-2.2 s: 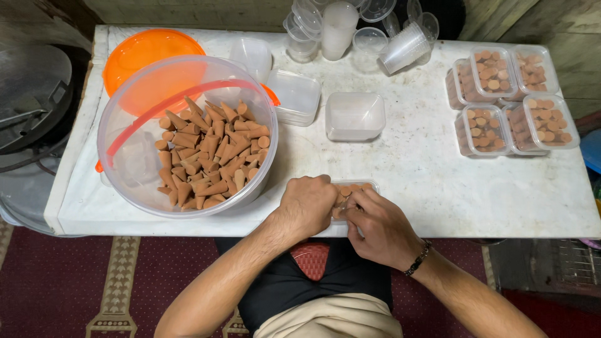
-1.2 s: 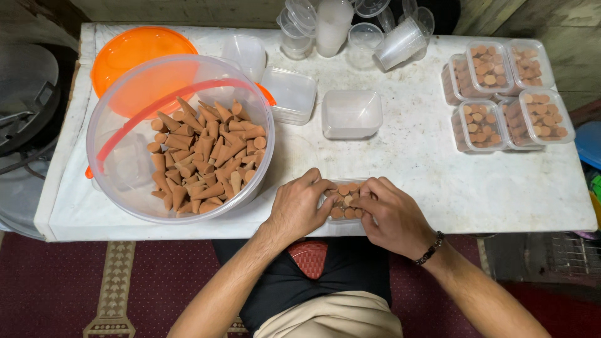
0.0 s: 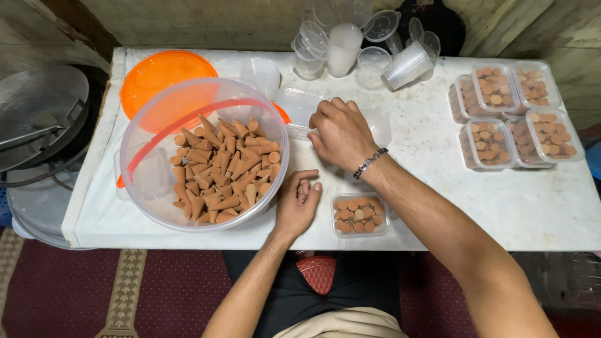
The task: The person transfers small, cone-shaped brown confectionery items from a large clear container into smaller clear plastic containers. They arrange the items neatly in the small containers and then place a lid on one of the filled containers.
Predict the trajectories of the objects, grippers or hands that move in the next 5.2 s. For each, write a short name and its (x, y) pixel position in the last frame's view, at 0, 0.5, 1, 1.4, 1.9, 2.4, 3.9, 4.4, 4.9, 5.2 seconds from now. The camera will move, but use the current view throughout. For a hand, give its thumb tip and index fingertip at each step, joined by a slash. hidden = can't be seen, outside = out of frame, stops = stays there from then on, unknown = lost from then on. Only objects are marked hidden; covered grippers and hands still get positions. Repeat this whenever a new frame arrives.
clear rectangular plastic lid: (302, 109) (300, 109) (301, 108) (346, 175) (358, 211) (359, 212) (356, 212) stops
left hand: (317, 185)/(317, 173) (315, 175)/(307, 184) (308, 181)/(302, 188) (307, 183)/(300, 164) (338, 215)/(331, 194) (341, 224)/(331, 196) (330, 195)/(331, 196) (342, 184)/(343, 187) (334, 188)/(335, 191) (333, 185)/(334, 188)
right hand: (314, 135)/(314, 129) (313, 128)/(316, 130) (322, 125)/(321, 125) (371, 198)/(370, 197) (380, 233)/(384, 238) (367, 225)/(370, 215) (349, 180)/(349, 182) (352, 180)/(350, 183) (356, 176)/(351, 181) (354, 185)/(350, 189)

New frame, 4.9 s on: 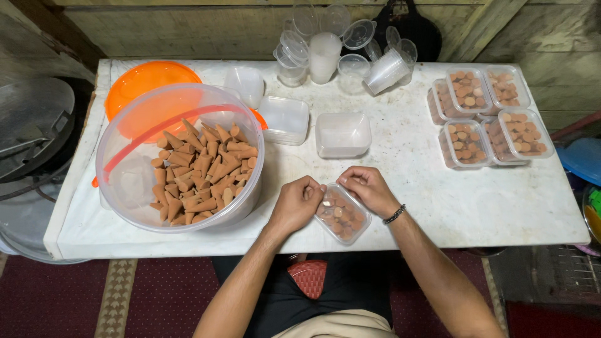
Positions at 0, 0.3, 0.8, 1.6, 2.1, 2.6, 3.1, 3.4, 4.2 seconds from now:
left hand: (320, 192)/(321, 195) (318, 188)/(319, 192) (331, 186)/(329, 189) (320, 190)/(319, 194) (317, 193)/(315, 198) (328, 188)/(329, 189) (326, 188)/(328, 190) (315, 192)/(318, 189) (328, 185)/(331, 186)

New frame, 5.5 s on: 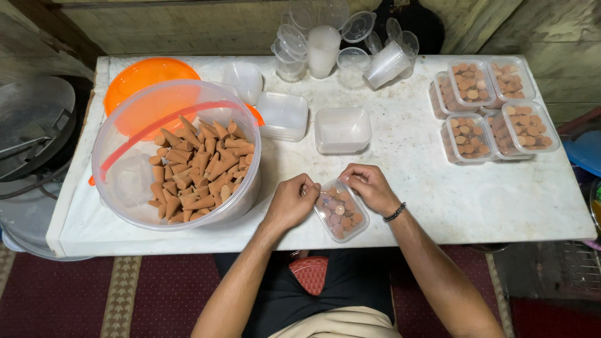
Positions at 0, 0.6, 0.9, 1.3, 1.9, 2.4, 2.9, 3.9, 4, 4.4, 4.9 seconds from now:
small clear container filled with brown cones: (340, 211) (341, 212) (341, 212) (342, 212) (342, 213) (342, 211) (343, 210) (335, 214) (334, 213) (336, 214) (387, 196)
clear rectangular plastic lid: (340, 210) (341, 211) (341, 211) (342, 211) (342, 212) (342, 210) (343, 209) (336, 213) (334, 212) (336, 213) (388, 195)
left hand: (317, 187)/(314, 194) (329, 180)/(328, 185) (329, 179)/(328, 186) (322, 182)/(322, 188) (321, 185)/(325, 187) (325, 186)/(325, 190) (325, 187)/(325, 192) (331, 180)/(329, 190) (333, 179)/(331, 186) (324, 229)/(306, 192) (380, 217)/(364, 183)
right hand: (343, 177)/(339, 184) (343, 179)/(338, 184) (343, 179)/(339, 184) (344, 181)/(339, 186) (346, 181)/(340, 187) (345, 186)/(340, 189) (342, 187)/(340, 191) (356, 199)/(349, 204) (356, 203)/(351, 203) (344, 235)/(357, 205) (390, 217)/(409, 197)

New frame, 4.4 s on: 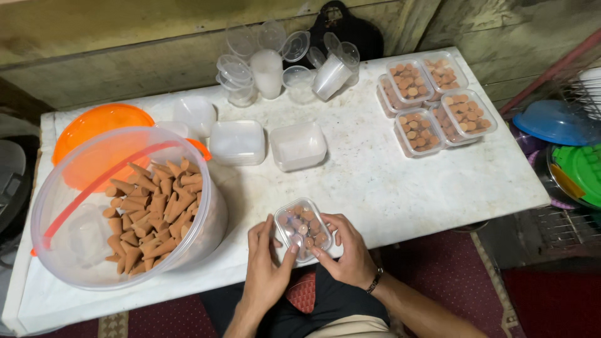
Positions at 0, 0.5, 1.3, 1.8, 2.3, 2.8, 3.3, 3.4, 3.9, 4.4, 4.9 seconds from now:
small clear container filled with brown cones: (303, 230) (349, 202) (419, 127) (419, 127) (425, 125) stops
clear rectangular plastic lid: (303, 228) (350, 201) (420, 126) (419, 126) (426, 123) stops
left hand: (293, 247)/(270, 214) (346, 224)/(326, 194) (428, 149)/(403, 126) (430, 148)/(405, 125) (433, 141)/(397, 126) (440, 140)/(414, 124) (366, 155)/(351, 124) (338, 156)/(319, 126) (294, 172)/(263, 131) stops
right hand: (314, 250)/(321, 217) (356, 222)/(370, 199) (438, 144)/(448, 139) (434, 145)/(441, 143) (491, 140)/(498, 134) (479, 134)/(478, 128) (442, 144)/(454, 133) (396, 142)/(396, 138) (298, 151)/(288, 134) (288, 134)/(286, 133) (289, 132)/(290, 132)

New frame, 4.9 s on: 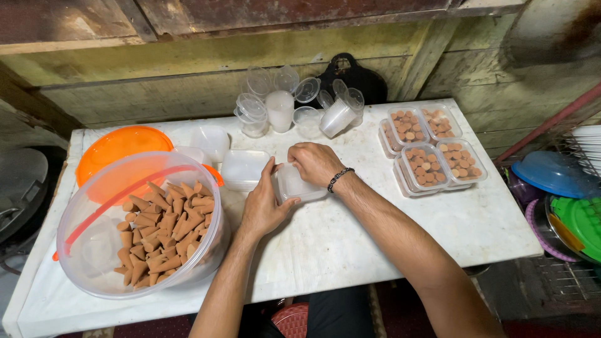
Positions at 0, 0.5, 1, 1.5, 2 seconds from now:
empty clear rectangular container: (300, 181) (311, 187) (310, 246) (305, 249) (286, 257)
left hand: (297, 201)/(272, 157) (289, 209)/(270, 165) (290, 247)/(288, 225) (285, 247)/(286, 232) (275, 266)/(265, 236)
right hand: (296, 164)/(297, 164) (310, 166)/(305, 163) (303, 232)/(297, 231) (297, 234)/(292, 230) (285, 222)/(281, 210)

